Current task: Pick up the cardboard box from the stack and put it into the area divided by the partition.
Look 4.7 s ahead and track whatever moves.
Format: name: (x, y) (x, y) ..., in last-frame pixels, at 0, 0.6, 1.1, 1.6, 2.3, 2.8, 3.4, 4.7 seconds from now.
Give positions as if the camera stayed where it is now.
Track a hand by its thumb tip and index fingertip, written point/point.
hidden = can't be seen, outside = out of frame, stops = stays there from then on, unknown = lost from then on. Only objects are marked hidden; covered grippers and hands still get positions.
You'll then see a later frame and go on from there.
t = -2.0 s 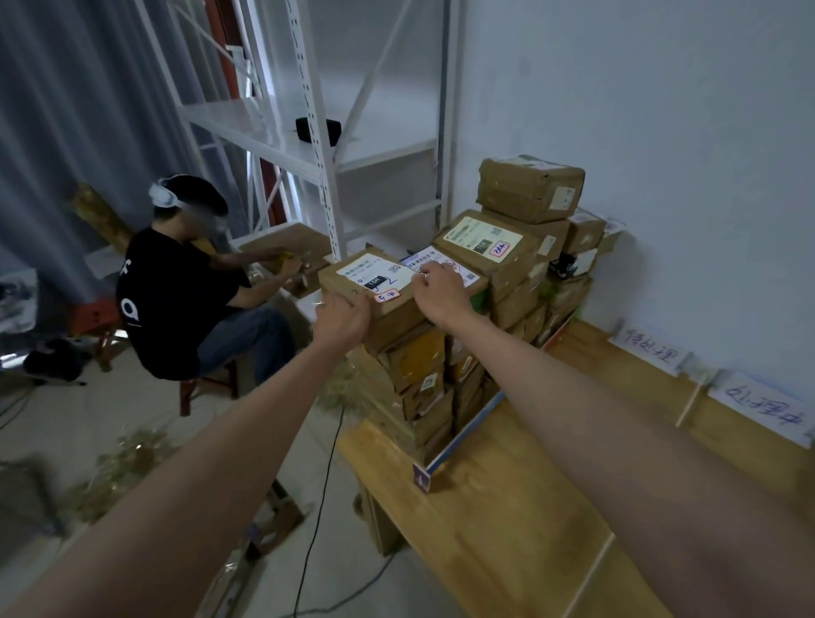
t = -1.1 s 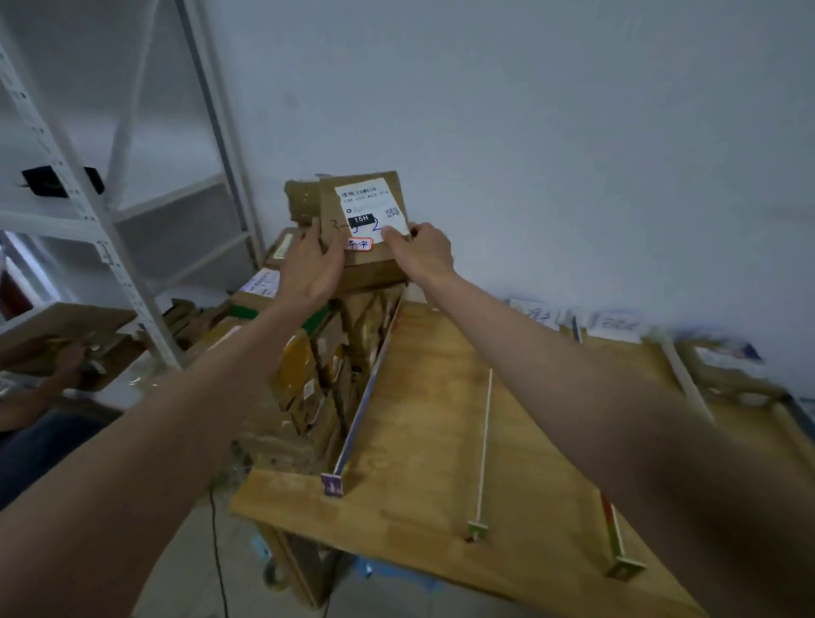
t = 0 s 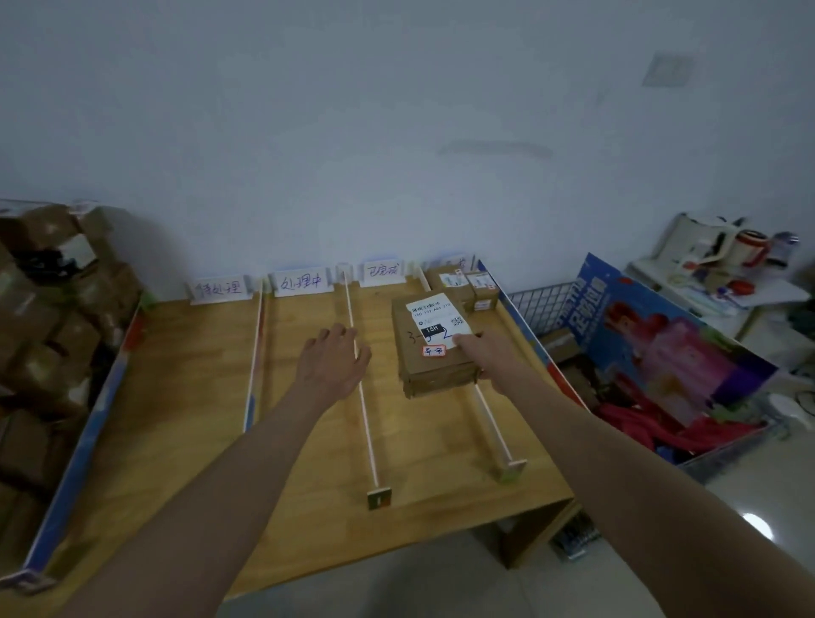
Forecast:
flat cardboard box with white label marked 2: (433, 340) (501, 329) (488, 318) (472, 327) stops
left hand: (366, 342)/(354, 332) (442, 324)/(428, 318) (437, 306)/(427, 302) (434, 317)/(423, 312) (433, 313)/(420, 308) (407, 297)/(389, 294) (214, 370)/(184, 367) outside
right hand: (457, 337)/(462, 341) (526, 323)/(528, 330) (506, 316)/(507, 320) (492, 324)/(492, 326) (485, 316)/(488, 320) (451, 281)/(445, 270) (302, 315)/(297, 305) outside

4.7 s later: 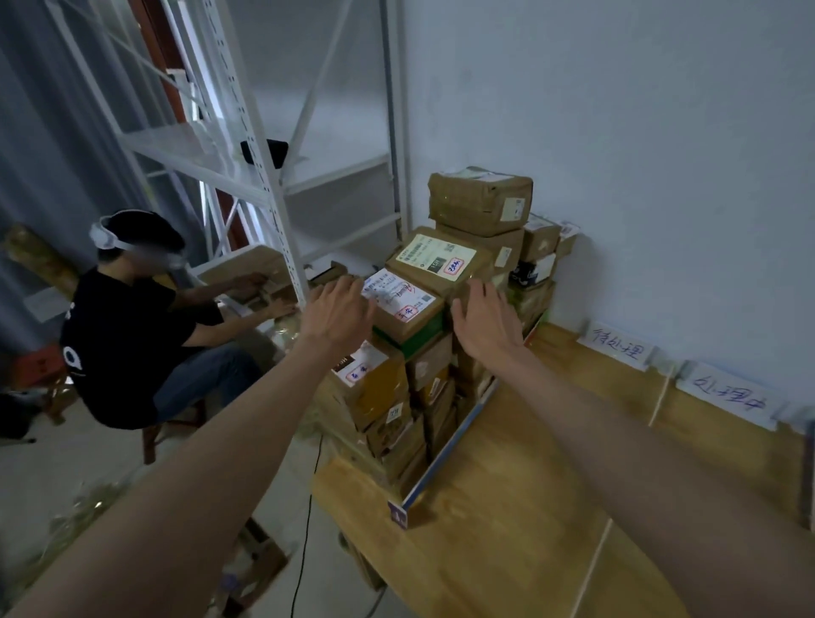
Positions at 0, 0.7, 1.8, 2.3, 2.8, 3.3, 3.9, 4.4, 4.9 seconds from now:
cardboard box with pale green label: (441, 265) (441, 262) (531, 278) (622, 453) outside outside outside outside outside
left hand: (374, 296)/(361, 280) (415, 242)/(404, 248) (520, 222)/(514, 200) (611, 368)/(612, 345) (809, 584)/(793, 536) outside outside (793, 477)/(777, 454) (806, 474)/(788, 448)
right hand: (457, 296)/(470, 287) (473, 259)/(484, 270) (580, 292)/(580, 309) (668, 479)/(669, 503) outside outside outside outside outside

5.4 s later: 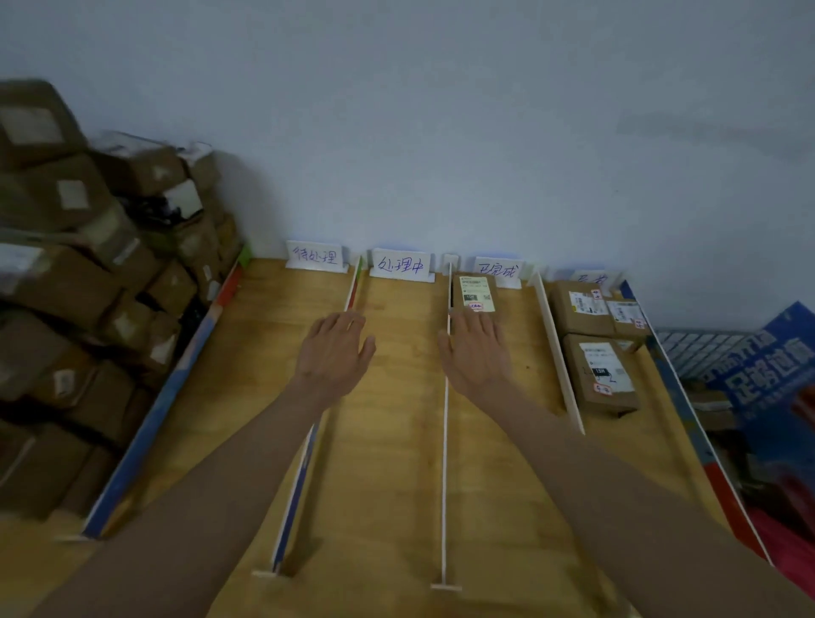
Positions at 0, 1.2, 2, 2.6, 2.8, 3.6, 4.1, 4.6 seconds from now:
cardboard box marked 4-1-3: (36, 124) (36, 124) (45, 141) (17, 95) (65, 118) (408, 391) (632, 515) (699, 467)
left hand: (371, 333)/(360, 321) outside outside outside outside (327, 334)/(335, 304) (547, 458)/(537, 417) (624, 414)/(610, 385)
right hand: (446, 331)/(454, 316) outside/(21, 180) outside/(35, 101) outside/(30, 71) outside/(58, 117) (416, 403)/(428, 428) (684, 552)/(679, 572) (748, 486)/(744, 511)

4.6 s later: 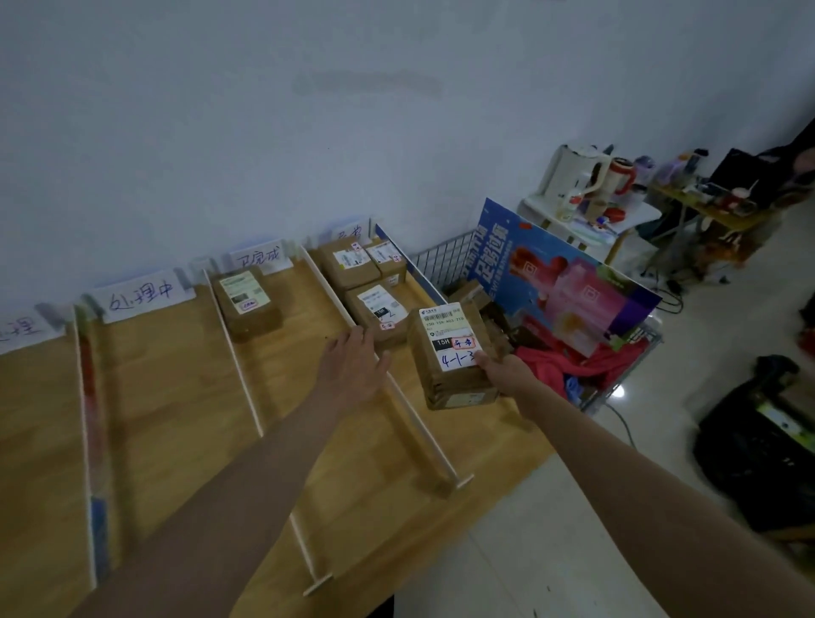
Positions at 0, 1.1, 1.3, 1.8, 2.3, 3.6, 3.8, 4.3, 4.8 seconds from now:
cardboard box marked 4-1-3: (452, 354) (437, 273) (431, 274) (426, 281) (418, 287) (418, 298) stops
left hand: (386, 347)/(372, 327) (413, 306)/(397, 299) (413, 306)/(396, 300) (411, 315)/(394, 317) (407, 315)/(390, 315) (384, 277)/(365, 280) (358, 282)/(335, 284) (165, 485)/(119, 488) outside
right hand: (476, 352)/(484, 368) (450, 274)/(451, 291) (444, 277)/(444, 293) (441, 284)/(442, 298) (427, 291)/(439, 290) (424, 247)/(421, 239) (405, 245)/(400, 238) (250, 386)/(241, 355) outside

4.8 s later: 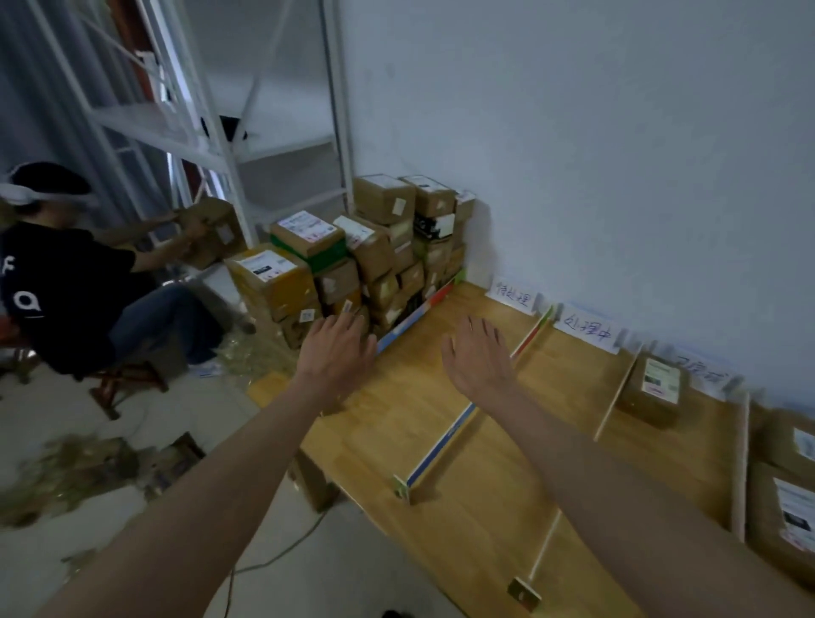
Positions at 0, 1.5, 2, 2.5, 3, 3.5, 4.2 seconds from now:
cardboard box with green tape: (308, 240) (303, 213) (320, 194) (429, 257) (550, 394) outside outside
left hand: (372, 335)/(361, 326) (289, 201)/(278, 205) (303, 181)/(302, 182) (384, 234)/(387, 244) (493, 344)/(499, 334) (667, 535)/(664, 504) (765, 531)/(747, 510)
right hand: (448, 334)/(458, 326) (322, 199)/(328, 211) (332, 181)/(343, 198) (444, 250)/(447, 272) (578, 400)/(585, 425) outside outside

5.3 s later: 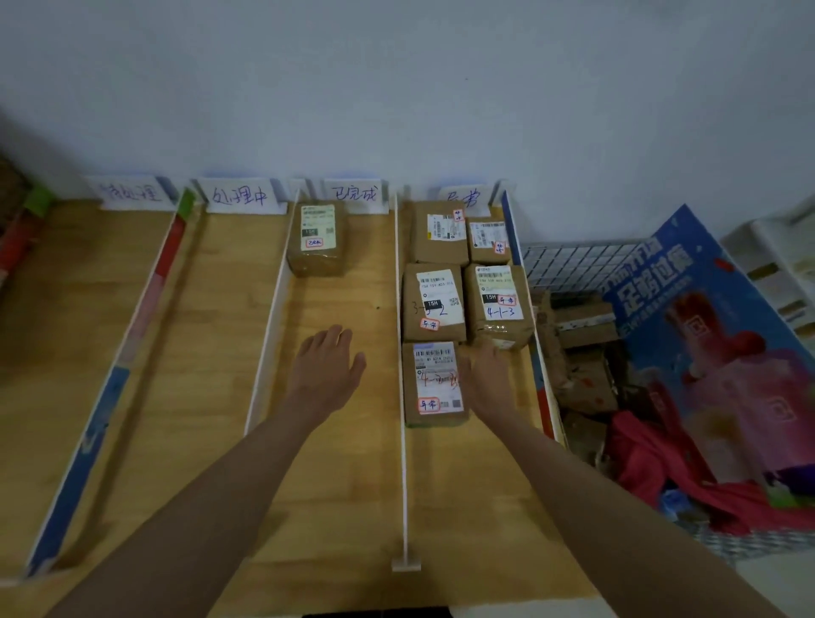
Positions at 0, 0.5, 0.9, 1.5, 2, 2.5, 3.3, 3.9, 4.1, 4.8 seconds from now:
tall cardboard box with blue-and-white label: outside outside outside outside outside outside outside outside outside (171, 266)
left hand: (361, 351)/(348, 328) (199, 332)/(174, 303) outside outside outside outside outside outside outside (9, 255)/(14, 233)
right hand: (461, 353)/(473, 346) (317, 288)/(332, 250) (18, 349)/(53, 292) outside outside outside outside outside outside (144, 261)/(169, 281)

